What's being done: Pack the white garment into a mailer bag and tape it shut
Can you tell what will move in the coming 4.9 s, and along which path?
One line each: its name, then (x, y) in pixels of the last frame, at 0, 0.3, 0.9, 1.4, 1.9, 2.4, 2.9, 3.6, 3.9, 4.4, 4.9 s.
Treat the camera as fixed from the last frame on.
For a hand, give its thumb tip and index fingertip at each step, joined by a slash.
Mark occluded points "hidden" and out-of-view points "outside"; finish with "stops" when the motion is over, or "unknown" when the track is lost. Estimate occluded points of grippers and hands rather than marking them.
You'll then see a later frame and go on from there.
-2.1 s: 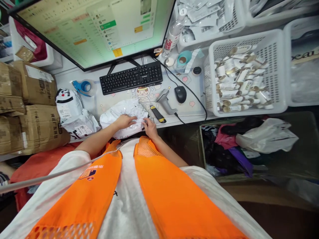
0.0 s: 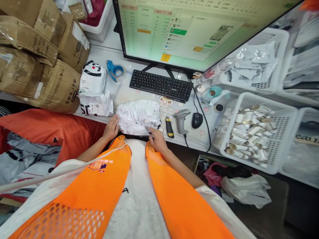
blue tape dispenser: (115, 70) (115, 70) (115, 70) (115, 70) (115, 70) (115, 73) (112, 71) (143, 145) (152, 145) (164, 135) (126, 90)
strip of clear tape: hidden hidden hidden hidden hidden hidden hidden hidden hidden (130, 127) (127, 137)
left hand: (118, 125)/(120, 117) (131, 128)/(131, 118) (130, 127)/(130, 118) (128, 133)/(129, 122) (125, 133)/(130, 122) (105, 123)/(107, 121) (72, 102)/(78, 101) (131, 134)/(135, 133) (144, 135)/(143, 134) (103, 124)/(105, 119) (117, 136)/(119, 134)
right hand: (149, 135)/(147, 128) (132, 135)/(131, 125) (148, 138)/(145, 127) (163, 135)/(162, 128) (154, 126)/(154, 118) (114, 81)/(118, 78) (109, 77)/(114, 74) (147, 159)/(149, 150) (152, 159)/(160, 153) (164, 143)/(170, 140) (122, 94)/(132, 94)

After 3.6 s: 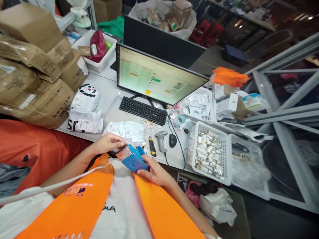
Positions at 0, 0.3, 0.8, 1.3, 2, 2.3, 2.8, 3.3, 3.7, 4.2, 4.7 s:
blue tape dispenser: (133, 159) (140, 158) (150, 149) (119, 110) (107, 83) (103, 80) (104, 83) stops
strip of clear tape: hidden hidden (124, 140) (132, 141) (48, 106) (48, 99) (90, 114) (112, 147) (126, 170) (133, 151) (124, 147)
left hand: (125, 146)/(127, 146) (136, 147)/(134, 148) (109, 133)/(108, 130) (126, 139)/(124, 140) (36, 98)/(43, 105) (41, 95)/(47, 101) (81, 101)/(83, 105) (93, 128)/(103, 140) (109, 173)/(107, 172) (110, 149)/(109, 148) (106, 148)/(106, 147)
right hand: (137, 172)/(138, 163) (141, 172)/(147, 166) (150, 157)/(155, 155) (116, 113)/(124, 114) (104, 87)/(108, 86) (99, 84)/(103, 81) (91, 132)/(96, 118) (127, 143)/(115, 132) (140, 147)/(132, 150) (150, 145)/(148, 148) (140, 144)/(138, 147)

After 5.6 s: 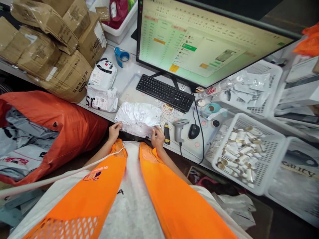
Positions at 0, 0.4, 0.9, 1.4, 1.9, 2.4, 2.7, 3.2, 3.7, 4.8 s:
left hand: (121, 124)/(121, 122) (122, 125)/(122, 122) (123, 124)/(118, 122) (119, 124)/(113, 124) (132, 128)/(132, 119) (131, 129)/(131, 119) (128, 122)/(129, 115) (132, 117)/(130, 110) (132, 116)/(130, 109) (141, 136)/(145, 137)
right hand: (153, 130)/(151, 130) (153, 130)/(151, 131) (152, 128)/(151, 130) (160, 131)/(159, 129) (133, 134)/(134, 125) (144, 139)/(145, 127) (141, 137)/(138, 128) (138, 137)/(139, 127) (146, 140)/(143, 128) (145, 133)/(144, 135)

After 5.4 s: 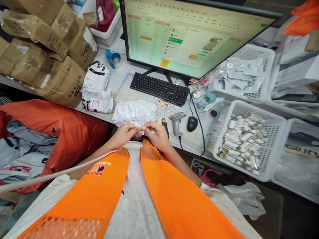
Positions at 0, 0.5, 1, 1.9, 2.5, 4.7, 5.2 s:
white plastic mailer bag: (135, 114) (135, 114) (135, 114) (135, 114) (136, 115) (134, 120) (129, 123)
left hand: (137, 131)/(143, 132) (128, 126)/(128, 127) (137, 130)/(134, 131) (133, 133)/(131, 133) (133, 110)/(134, 103) (131, 118)/(125, 110) (127, 121)/(122, 115)
right hand: (142, 128)/(142, 130) (199, 134)/(196, 137) (190, 168)/(190, 170) (188, 164)/(183, 166) (161, 119)/(161, 114) (207, 139)/(240, 102) (188, 121)/(197, 116)

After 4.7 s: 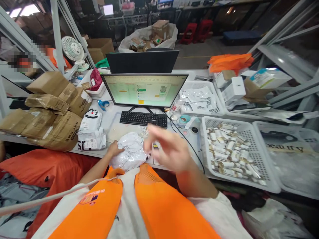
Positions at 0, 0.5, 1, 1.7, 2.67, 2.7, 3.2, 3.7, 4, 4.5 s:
white plastic mailer bag: (129, 151) (126, 155) (125, 155) (125, 154) (125, 155) (125, 155) (128, 154) (127, 158) stops
left hand: (123, 149)/(118, 143) (120, 153)/(115, 149) (121, 152)/(115, 149) (121, 152)/(115, 149) (122, 152)/(115, 148) (122, 152)/(115, 148) (124, 149)/(120, 148) (123, 154)/(119, 155) (123, 154)/(119, 155) (119, 157)/(118, 154)
right hand: (151, 152)/(148, 129) (175, 142)/(180, 136) (177, 142)/(180, 138) (178, 143)/(181, 137) (177, 143)/(179, 138) (177, 143)/(179, 138) (176, 143)/(179, 138) (175, 144)/(177, 139) (175, 144)/(177, 139) (178, 140)/(182, 136)

